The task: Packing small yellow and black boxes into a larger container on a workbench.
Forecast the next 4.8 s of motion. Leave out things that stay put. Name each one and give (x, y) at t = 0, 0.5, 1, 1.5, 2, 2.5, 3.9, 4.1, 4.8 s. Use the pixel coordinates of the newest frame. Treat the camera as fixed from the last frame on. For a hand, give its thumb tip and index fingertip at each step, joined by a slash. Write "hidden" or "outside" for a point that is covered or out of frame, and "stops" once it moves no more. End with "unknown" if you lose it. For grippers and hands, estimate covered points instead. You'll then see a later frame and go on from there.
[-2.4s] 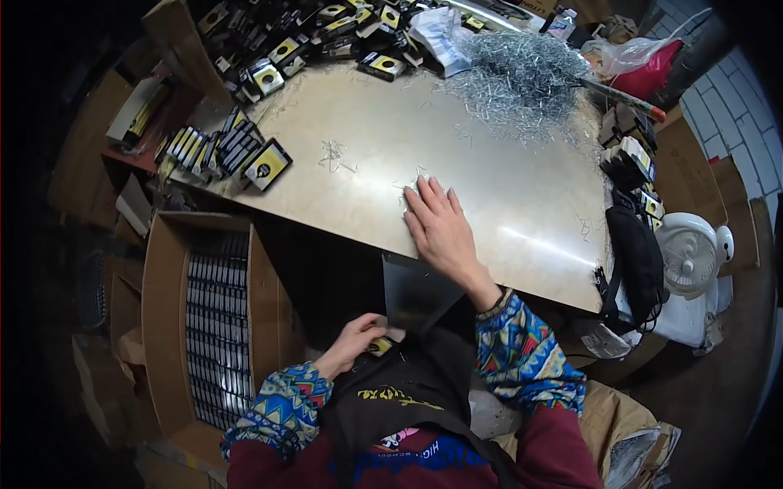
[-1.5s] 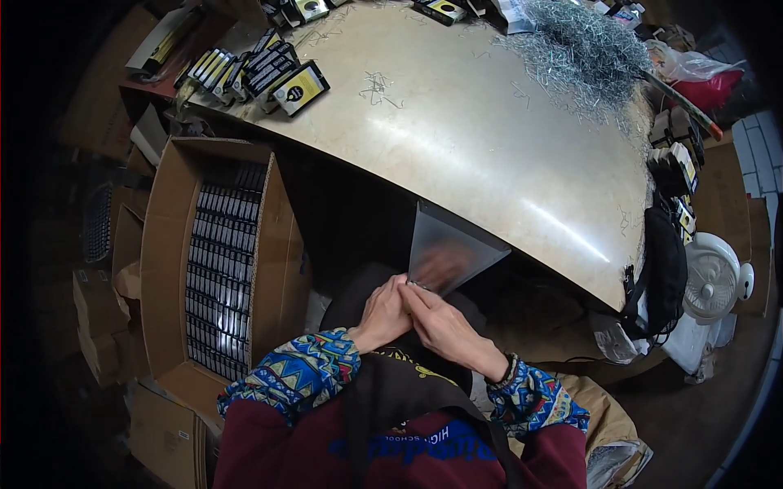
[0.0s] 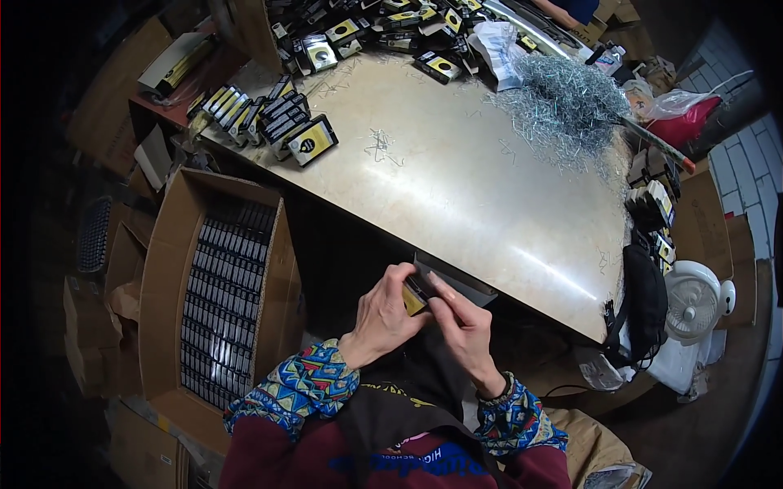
small yellow and black box: (415, 296) (414, 292) (499, 232) hidden hidden hidden (319, 143) stops
small yellow and black box: (438, 67) (438, 67) (438, 67) (438, 67) (450, 69) (435, 91) (402, 351) (407, 343) (398, 324)
handful of metal pins: hidden hidden hidden hidden hidden (581, 201) (436, 304) (418, 332) (396, 328)
left hand: (426, 307)/(414, 269) (417, 298)/(407, 270) (437, 268)/(415, 220) (342, 139)/(344, 104) (447, 79)/(443, 72) (419, 104)/(413, 84) (404, 336)/(411, 326) (415, 348)/(412, 329) (408, 344)/(399, 295)
right hand: (429, 301)/(433, 281) (424, 297)/(428, 283) (524, 251)/(525, 230) (428, 196)/(431, 168) (573, 181)/(576, 174) (550, 199)/(555, 184) (457, 302)/(457, 269) (467, 309)/(455, 290) (435, 322)/(432, 307)

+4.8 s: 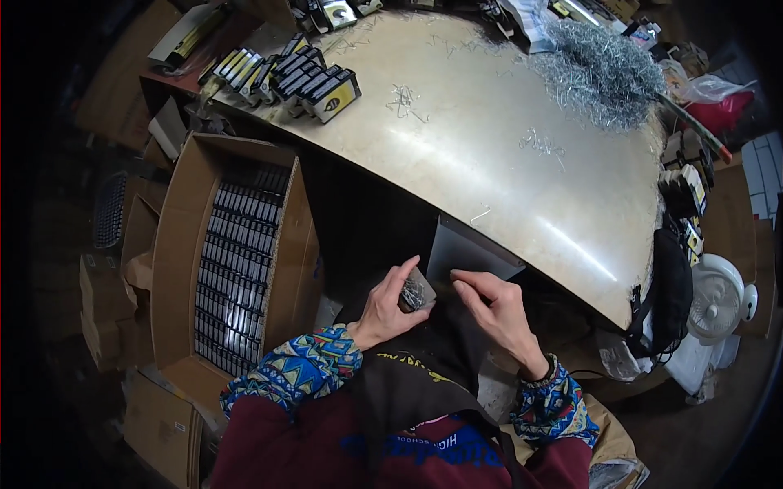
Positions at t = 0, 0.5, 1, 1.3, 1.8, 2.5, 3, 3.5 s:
small yellow and black box: (416, 291) (466, 247) (456, 253) (459, 255) (458, 260) (457, 248) hidden hidden
left hand: (426, 312)/(419, 260) (453, 283)/(441, 219) (464, 277)/(448, 223) (465, 282)/(456, 218) (469, 275)/(460, 228) (459, 259)/(451, 224) (412, 149)/(402, 92) (485, 21)/(493, 15)
right hand: (456, 291)/(454, 274) (509, 242)/(506, 233) (490, 248)/(484, 224) (493, 263)/(495, 241) (474, 264)/(479, 246) (467, 254)/(472, 237) (519, 174)/(524, 151) (513, 80)/(522, 67)

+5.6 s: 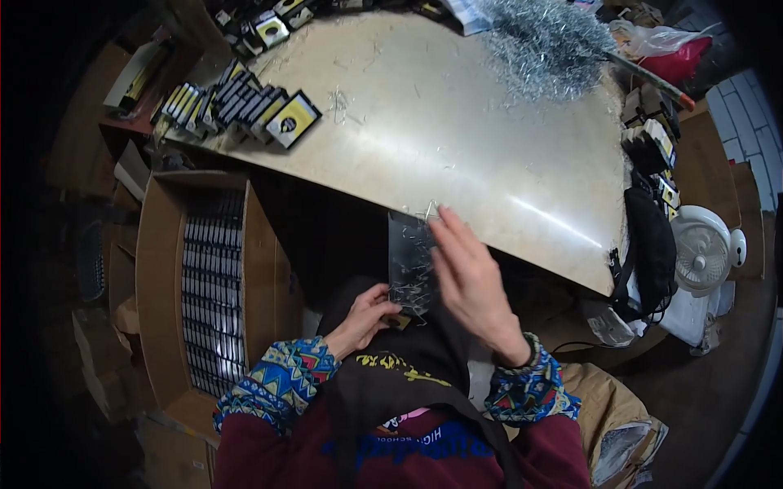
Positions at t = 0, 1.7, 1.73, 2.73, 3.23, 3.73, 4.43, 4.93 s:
small yellow and black box: (396, 320) (408, 305) (408, 305) (408, 244) (427, 209) (455, 160) (447, 157) (452, 163)
handful of metal pins: (416, 263) hidden hidden (414, 238) (429, 207) (456, 158) (448, 151) hidden
left hand: (399, 304)/(401, 290) (393, 306)/(398, 287) (394, 308)/(399, 290) (416, 271)/(398, 207) (438, 228)/(411, 162) (462, 184)/(444, 121) (469, 174)/(437, 123) (464, 186)/(442, 121)
right hand: (439, 252)/(434, 221) (455, 288)/(451, 277) (455, 290)/(451, 280) (445, 248)/(443, 238) (458, 195)/(453, 195) (481, 146)/(481, 134) (477, 155)/(474, 154) (474, 133)/(474, 129)

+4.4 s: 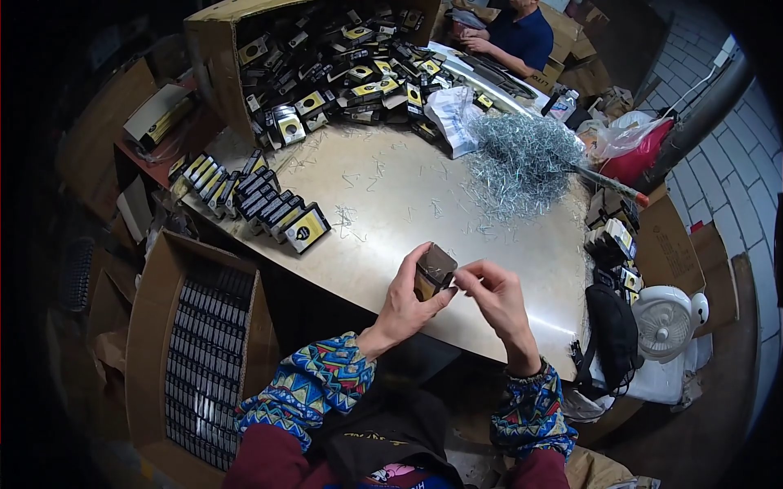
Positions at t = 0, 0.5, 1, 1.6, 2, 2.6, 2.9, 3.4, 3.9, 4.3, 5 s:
small yellow and black box: (432, 274) (435, 279) (432, 290) (419, 302) (409, 312) (399, 305) (370, 262) (318, 232) stops
small yellow and black box: hidden hidden hidden hidden hidden hidden hidden hidden (354, 78) (311, 72) (379, 269)
left hand: (450, 290)/(426, 245) (445, 299)/(431, 245) (435, 317)/(417, 258) (424, 324)/(409, 274) (426, 327)/(408, 286) (406, 317)/(391, 291) (371, 287)/(361, 242) (351, 124)/(350, 104) (358, 96)/(347, 62) (335, 79)/(302, 66) (388, 288)/(361, 245)
right hand: (457, 275)/(455, 273) (456, 258)/(456, 254) (457, 278)/(455, 275) (449, 292)/(449, 285) (427, 318)/(426, 302) (411, 316)/(411, 303) (417, 301)/(419, 281) (407, 186)/(413, 166) (330, 170)/(329, 152) (302, 203)/(296, 184) (457, 252)/(459, 232)

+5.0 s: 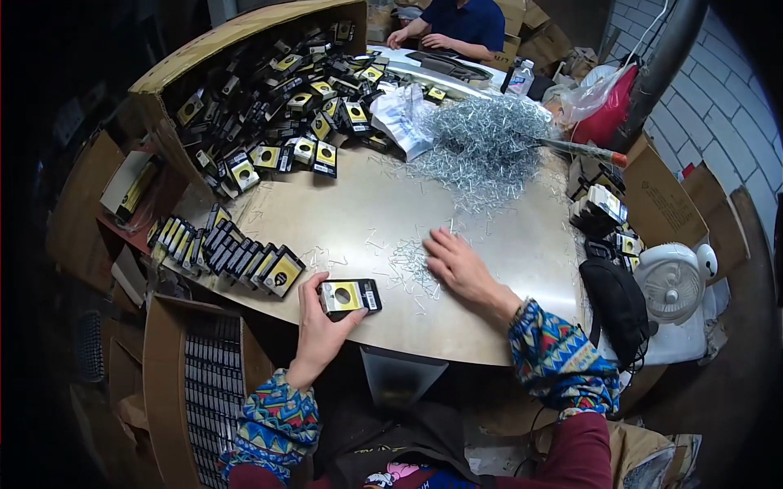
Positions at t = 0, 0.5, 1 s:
small yellow and black box: (350, 295) (367, 307) (313, 362)
handful of metal pins: (414, 264) (392, 270) (390, 284)
left hand: (363, 311)/(327, 274) (381, 328)/(352, 291) (327, 374)/(322, 355)
right hand: (431, 258)/(430, 237) (374, 259)/(373, 230) (393, 268)/(385, 247)

